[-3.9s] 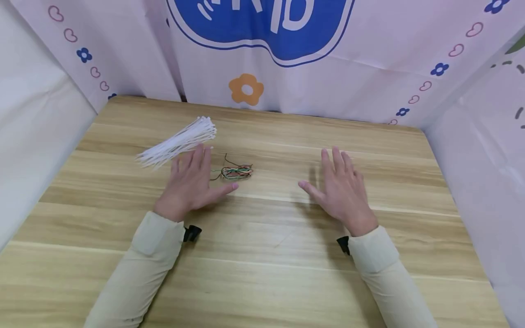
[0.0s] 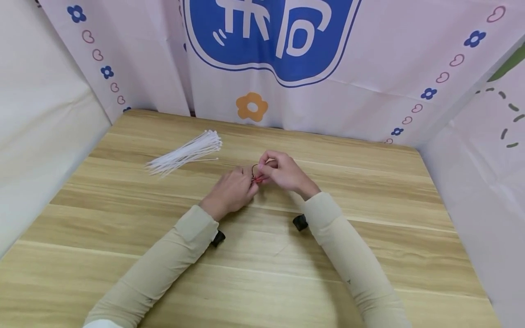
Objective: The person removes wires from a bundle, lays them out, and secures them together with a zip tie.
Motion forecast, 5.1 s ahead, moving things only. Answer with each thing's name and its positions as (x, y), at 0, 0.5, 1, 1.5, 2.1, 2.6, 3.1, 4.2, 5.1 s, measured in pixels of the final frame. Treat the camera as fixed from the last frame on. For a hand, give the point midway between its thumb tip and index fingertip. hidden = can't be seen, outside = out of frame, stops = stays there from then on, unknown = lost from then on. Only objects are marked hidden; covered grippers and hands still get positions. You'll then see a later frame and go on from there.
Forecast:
bundle of colored wires: (256, 180) (259, 183) (261, 190) (263, 189) (262, 182) (255, 178) (254, 178) (250, 176) (247, 172)
thin black wire: (253, 168) (259, 170) (266, 180) (277, 188) (285, 184) (288, 180) (289, 180) stops
left hand: (245, 182) (251, 188) (254, 194) (256, 194) (255, 189) (251, 185) (252, 184) (246, 183) (247, 178)
right hand: (252, 168) (258, 170) (267, 180) (284, 192) (306, 188) (318, 184) (319, 183) (321, 185) (328, 183)

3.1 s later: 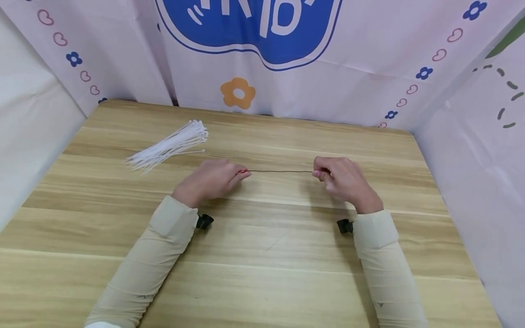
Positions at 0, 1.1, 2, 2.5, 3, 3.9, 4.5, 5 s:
bundle of colored wires: (242, 171) (237, 169) (234, 165) (230, 164) (228, 166) (230, 172) (221, 166) (214, 170)
left hand: (240, 177) (234, 177) (234, 171) (227, 173) (223, 173) (223, 176) (214, 170) (214, 174)
right hand: (310, 174) (312, 176) (319, 173) (323, 171) (326, 169) (330, 170) (324, 174) (330, 177)

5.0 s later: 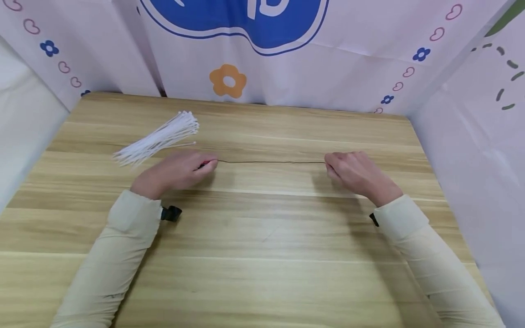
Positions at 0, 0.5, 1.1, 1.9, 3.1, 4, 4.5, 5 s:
thin black wire: (272, 162) (273, 164) (274, 165) (274, 166) (268, 139) (270, 141) (278, 154) (276, 154)
right hand: (325, 167) (333, 169) (336, 170) (332, 172) (333, 172) (332, 173) (334, 173) (329, 174)

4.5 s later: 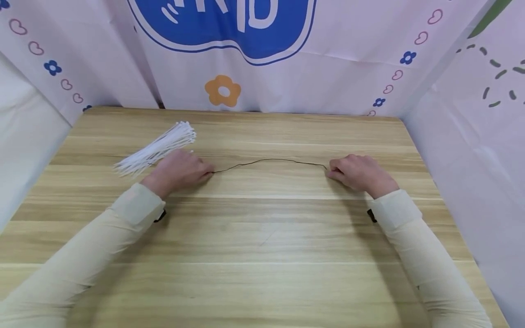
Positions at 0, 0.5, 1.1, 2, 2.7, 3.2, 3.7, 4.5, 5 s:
bundle of colored wires: hidden (209, 171) (217, 171) (237, 177) (247, 178) (249, 182) (248, 181) (250, 178) (243, 178)
left hand: (199, 173) (200, 175) (213, 176) (235, 184) (246, 185) (249, 189) (250, 187) (248, 185) (241, 186)
right hand: (328, 175) (322, 176) (300, 179) (257, 187) (244, 185) (254, 185) (257, 182) (256, 181) (260, 184)

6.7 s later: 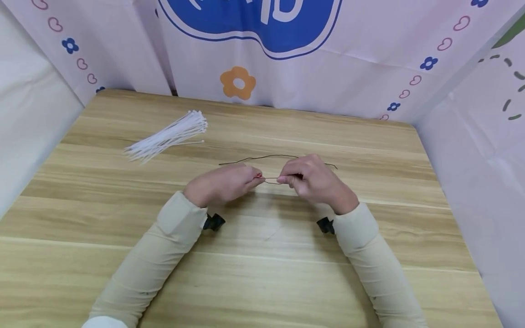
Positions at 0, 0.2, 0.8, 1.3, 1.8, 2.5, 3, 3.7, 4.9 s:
bundle of colored wires: (258, 176) (257, 174) (251, 171) (241, 167) (227, 161) (209, 153) (211, 155) stops
thin reddish-brown wire: (272, 180) (274, 180) (283, 174) (293, 168) (297, 145) (279, 156) (280, 158) stops
left hand: (251, 185) (251, 184) (245, 181) (239, 177) (223, 169) (211, 161) (213, 160) (207, 162) (208, 166)
right hand: (272, 182) (275, 181) (288, 175) (299, 161) (325, 134) (334, 161) (337, 163) (342, 164) (341, 167)

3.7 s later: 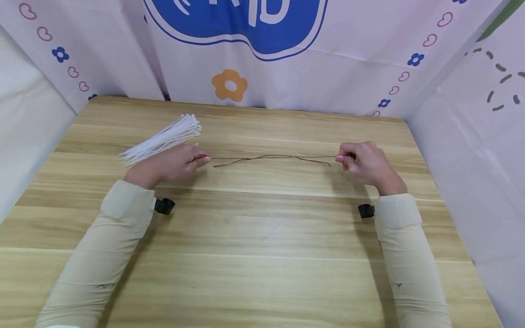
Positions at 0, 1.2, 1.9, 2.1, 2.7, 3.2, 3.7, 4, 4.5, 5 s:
bundle of colored wires: (200, 157) (202, 160) (206, 161) (208, 161) (207, 160) (204, 162) (215, 166) (223, 166) (237, 169) (251, 176)
left hand: (201, 165) (202, 168) (201, 168) (203, 169) (201, 170) (198, 172) (207, 172) (217, 173) (231, 176) (245, 182)
right hand: (333, 161) (333, 164) (335, 167) (332, 169) (334, 170) (334, 168) (326, 164) (314, 167) (288, 175) (263, 181)

